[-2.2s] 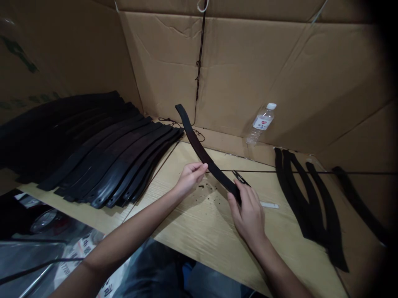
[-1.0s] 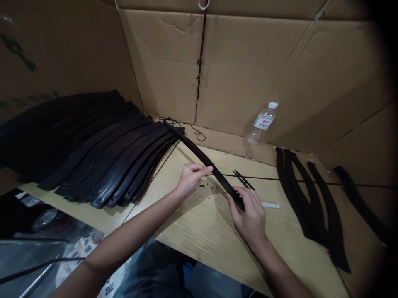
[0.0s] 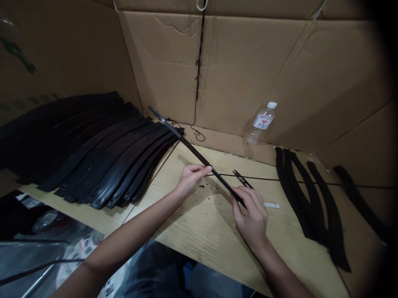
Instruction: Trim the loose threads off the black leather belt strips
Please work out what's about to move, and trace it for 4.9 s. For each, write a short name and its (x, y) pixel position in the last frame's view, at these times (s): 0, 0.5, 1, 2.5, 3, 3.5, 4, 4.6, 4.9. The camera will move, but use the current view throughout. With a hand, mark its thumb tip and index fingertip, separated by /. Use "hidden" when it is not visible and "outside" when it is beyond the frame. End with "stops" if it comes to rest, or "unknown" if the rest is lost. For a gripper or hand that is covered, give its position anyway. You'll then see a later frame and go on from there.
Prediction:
curved black strip: (198, 155) (196, 147) (203, 154) (199, 149) (203, 153) (204, 149) (202, 150) (199, 145) (196, 144)
long dark thread: (264, 179) (263, 173) (263, 181) (261, 174) (261, 177) (265, 178) (259, 172) (259, 174) (262, 183)
left hand: (213, 166)/(205, 177) (211, 166)/(201, 178) (214, 167)/(207, 179) (219, 172)/(211, 181) (220, 173)/(212, 183) (222, 177)/(220, 175) (225, 178)/(218, 184) (224, 177)/(213, 187) (225, 178)/(213, 187)
right hand: (234, 197)/(229, 189) (228, 196)/(229, 187) (232, 195)/(231, 186) (229, 194)/(233, 187) (234, 191)/(235, 185) (232, 192)/(231, 184) (232, 191)/(231, 182) (235, 192)/(236, 183) (230, 195)/(230, 193)

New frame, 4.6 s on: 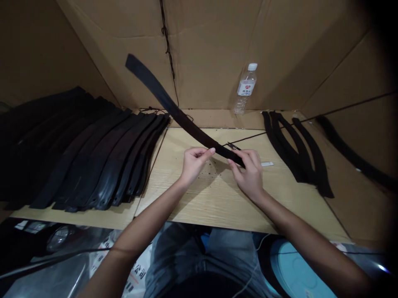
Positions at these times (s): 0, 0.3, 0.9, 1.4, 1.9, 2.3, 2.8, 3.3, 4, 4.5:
curved black strip: (187, 124) (184, 124) (192, 131) (185, 129) (186, 127) (183, 129) (183, 127) (184, 128) (192, 129) (202, 136)
long dark thread: (250, 137) (254, 144) (257, 141) (256, 141) (257, 141) (257, 143) (257, 142) (259, 141) (254, 132) (260, 135)
left hand: (218, 149)/(210, 161) (219, 148)/(210, 161) (215, 145)/(209, 158) (216, 145)/(207, 159) (209, 141)/(208, 152) (218, 148)/(207, 155) (213, 144)/(209, 149) (214, 146)/(211, 149) (212, 147)/(208, 155) (208, 146)/(205, 157)
right hand: (231, 160)/(231, 152) (228, 165)/(227, 163) (228, 163)/(229, 157) (230, 161)/(225, 150) (230, 159)/(224, 148) (232, 161)/(225, 150) (230, 161)/(224, 149) (231, 161)/(224, 150) (230, 157)/(228, 149) (228, 157)/(229, 150)

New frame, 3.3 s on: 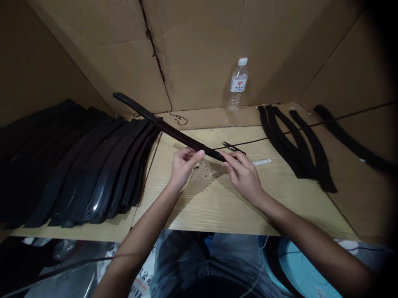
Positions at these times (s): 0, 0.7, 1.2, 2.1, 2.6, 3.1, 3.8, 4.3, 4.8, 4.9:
curved black strip: (174, 133) (183, 134) (194, 139) (179, 136) (182, 138) (184, 138) (190, 137) (173, 135) (178, 130) (181, 132)
long dark thread: (251, 142) (246, 131) (253, 134) (259, 142) (258, 138) (258, 137) (249, 131) (258, 138) (252, 133) (251, 130)
left hand: (205, 150)/(203, 153) (204, 151)/(202, 158) (201, 149)/(199, 161) (200, 148)/(191, 164) (204, 150)/(203, 158) (201, 147)/(193, 162) (199, 147)/(200, 154) (202, 148)/(194, 163) (200, 148)/(200, 156) (201, 148)/(200, 157)
right hand: (225, 163)/(218, 152) (225, 159)/(222, 150) (223, 159)/(223, 151) (222, 164)/(221, 158) (223, 163)/(224, 162) (225, 161)/(222, 157) (222, 162)/(226, 160) (225, 163)/(225, 158) (219, 167)/(220, 163) (220, 166)/(221, 162)

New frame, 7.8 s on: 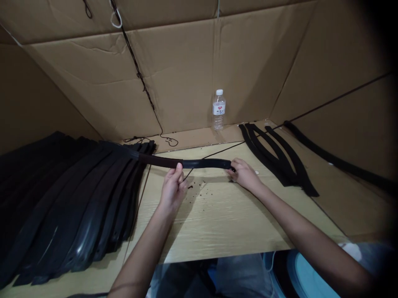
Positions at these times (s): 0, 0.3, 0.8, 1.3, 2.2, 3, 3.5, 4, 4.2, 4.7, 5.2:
curved black strip: (169, 162) (165, 162) (156, 163) (154, 164) (163, 164) stops
black thread snips: (231, 169) (219, 169) (210, 170) (198, 180) (194, 188) stops
long dark thread: (230, 148) (229, 145) (224, 138) (221, 138) (229, 146) (232, 149) (232, 149) (233, 150) (233, 150) (231, 147) (235, 176)
white marker-like tube: (256, 172) (256, 172) (244, 173) (242, 179) stops
left hand: (185, 162)/(174, 176) (181, 162)/(172, 175) (174, 160)/(168, 175) (173, 159)/(168, 175) (178, 160)/(172, 177) stops
right hand: (227, 170)/(225, 166) (228, 173)/(221, 169) (210, 170)/(208, 177) (195, 181)/(196, 183) (192, 184)/(194, 193) (191, 184)/(195, 196) (192, 185)/(194, 196) (192, 186)/(195, 197) (192, 186)/(195, 197) (192, 184)/(196, 196) (191, 185)/(192, 197)

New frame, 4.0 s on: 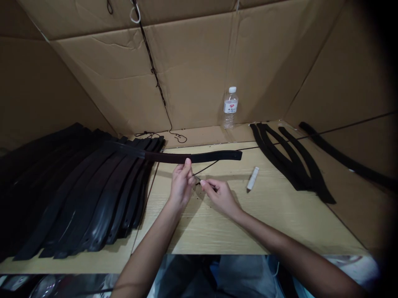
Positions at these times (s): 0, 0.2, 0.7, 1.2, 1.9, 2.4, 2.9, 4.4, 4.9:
long dark thread: (246, 148) (246, 148) (244, 145) (246, 175) (246, 174) (245, 167) (246, 175) (246, 171) (246, 177)

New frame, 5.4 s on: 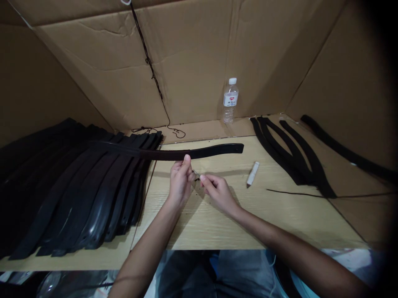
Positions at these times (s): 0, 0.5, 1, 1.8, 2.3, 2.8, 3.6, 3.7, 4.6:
curved black strip: (173, 155) (173, 154) (175, 154) (181, 152) (189, 150) (189, 150) (182, 153) (181, 154) (185, 155)
black thread snips: (201, 179) (214, 164) (221, 167) hidden hidden hidden hidden hidden (224, 171)
left hand: (191, 152)/(184, 172) (190, 152)/(183, 171) (191, 153)/(183, 169) (200, 160)/(190, 175) (204, 166)/(204, 170) (206, 168)/(209, 174) (208, 176)/(205, 173) (208, 177)/(204, 171) (217, 184)/(211, 171)
right hand: (200, 176)/(203, 189) (215, 163)/(216, 175) (224, 173)/(218, 166) (234, 158)/(222, 155) (217, 171)/(207, 157) (217, 171)/(208, 158) (217, 177)/(206, 164) (217, 178)/(206, 164) (212, 171)/(215, 173)

